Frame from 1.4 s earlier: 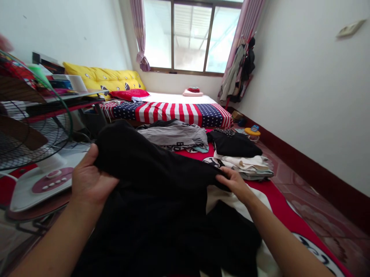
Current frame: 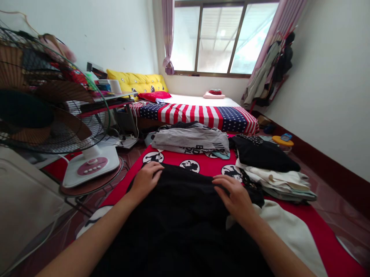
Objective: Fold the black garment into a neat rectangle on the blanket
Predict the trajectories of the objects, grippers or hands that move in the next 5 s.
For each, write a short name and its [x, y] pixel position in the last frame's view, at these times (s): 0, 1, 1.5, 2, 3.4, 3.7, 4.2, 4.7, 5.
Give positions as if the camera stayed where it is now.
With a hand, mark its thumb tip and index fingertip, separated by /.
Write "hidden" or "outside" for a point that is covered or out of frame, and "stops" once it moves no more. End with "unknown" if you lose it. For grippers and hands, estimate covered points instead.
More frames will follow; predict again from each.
black and cream zip jacket: [182, 219] [180, 219] [183, 206] [188, 200] [184, 205] [181, 211] [182, 216] [178, 215] [184, 213]
left hand: [162, 172]/[165, 169] [161, 172]/[156, 163] [172, 155]/[172, 144] [175, 170]/[175, 160] [152, 236]/[154, 216] [151, 237]/[150, 212] [109, 249]/[119, 229] [93, 271]/[94, 242] outside/[91, 258]
right hand: [218, 186]/[213, 183] [230, 193]/[238, 185] [219, 165]/[221, 154] [213, 178]/[212, 168] [247, 213]/[249, 207] [337, 252]/[327, 240] [304, 237]/[305, 225] [255, 225]/[264, 203] [236, 236]/[236, 218]

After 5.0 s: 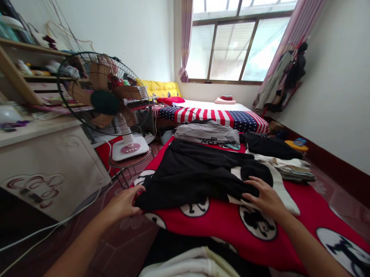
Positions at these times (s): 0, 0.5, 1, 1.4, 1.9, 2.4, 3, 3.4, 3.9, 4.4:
black and cream zip jacket: [205, 174] [207, 169] [209, 172] [213, 171] [208, 165] [209, 165] [207, 169] [210, 170] stops
left hand: [140, 208]/[146, 194] [142, 171]/[140, 169] [141, 175]/[140, 171] [149, 160]/[148, 157] [167, 152]/[166, 151] [164, 163]/[159, 157] [162, 169]/[157, 158] [166, 157]/[162, 151] [167, 164]/[164, 156] [164, 165]/[162, 160]
right hand: [243, 193]/[244, 184] [284, 182]/[283, 187] [303, 223]/[296, 204] [276, 172]/[272, 170] [252, 157]/[253, 152] [262, 204]/[262, 194] [283, 206]/[284, 204] [249, 174]/[250, 168] [251, 170]/[247, 164] [215, 165]/[214, 166]

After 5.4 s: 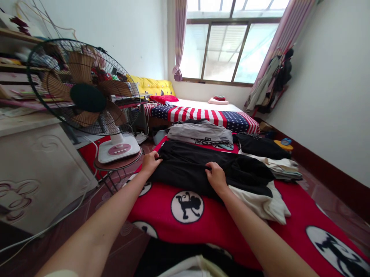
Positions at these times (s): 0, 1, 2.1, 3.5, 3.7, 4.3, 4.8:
left hand: [161, 159]/[159, 158] [176, 166]/[175, 158] [191, 164]/[181, 152] [164, 165]/[170, 156] [163, 171]/[172, 158] [158, 155]/[161, 152] [164, 153]/[163, 146]
right hand: [207, 168]/[205, 165] [199, 180]/[196, 173] [235, 172]/[225, 177] [252, 180]/[243, 173] [244, 180]/[238, 174] [234, 186]/[235, 192] [224, 164]/[224, 162]

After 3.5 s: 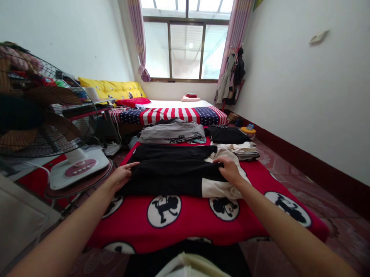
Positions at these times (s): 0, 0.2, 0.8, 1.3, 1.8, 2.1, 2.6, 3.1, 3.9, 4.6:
left hand: [134, 175]/[141, 164] [134, 181]/[143, 165] [126, 165]/[130, 162] [132, 162]/[131, 154] [141, 162]/[143, 158] [158, 171]/[155, 164] [152, 170]/[148, 162] [151, 171]/[148, 162] [159, 172]/[160, 168] [148, 165]/[145, 156]
right hand: [221, 168]/[213, 163] [214, 169]/[209, 165] [205, 177]/[207, 182] [196, 159]/[197, 157] [191, 165]/[188, 163] [189, 172]/[190, 161] [216, 174]/[215, 166] [218, 186]/[213, 178] [223, 170]/[223, 174] [216, 174]/[215, 174]

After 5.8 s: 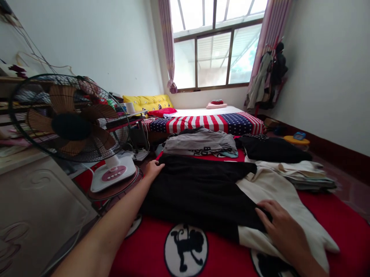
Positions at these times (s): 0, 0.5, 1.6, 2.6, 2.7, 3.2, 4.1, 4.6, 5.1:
black and cream zip jacket: [220, 194] [215, 196] [215, 197] [221, 198] [215, 195] [221, 192] [265, 207] [254, 209] [256, 205]
left hand: [163, 164]/[161, 165] [164, 169]/[158, 168] [167, 167]/[157, 162] [173, 160]/[173, 166] [172, 159]/[174, 165] [182, 147]/[182, 145] [252, 206]/[255, 192] [238, 175]/[236, 165] [229, 180]/[223, 174]
right hand: [258, 208]/[256, 206] [258, 209]/[257, 207] [214, 178]/[215, 170] [156, 174]/[177, 161] [159, 173]/[178, 162] [218, 160]/[218, 155] [301, 192]/[303, 184] [249, 179]/[249, 167] [251, 178]/[250, 170]

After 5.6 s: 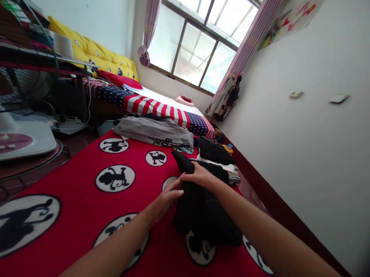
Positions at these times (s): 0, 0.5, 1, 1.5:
black and cream zip jacket: [205, 200] [196, 183] [168, 188] [167, 189]
left hand: [184, 191]/[187, 173] [175, 169]/[176, 155] [173, 183]/[173, 171] [151, 175]/[153, 162]
right hand: [181, 177]/[188, 164] [205, 156]/[203, 151] unknown

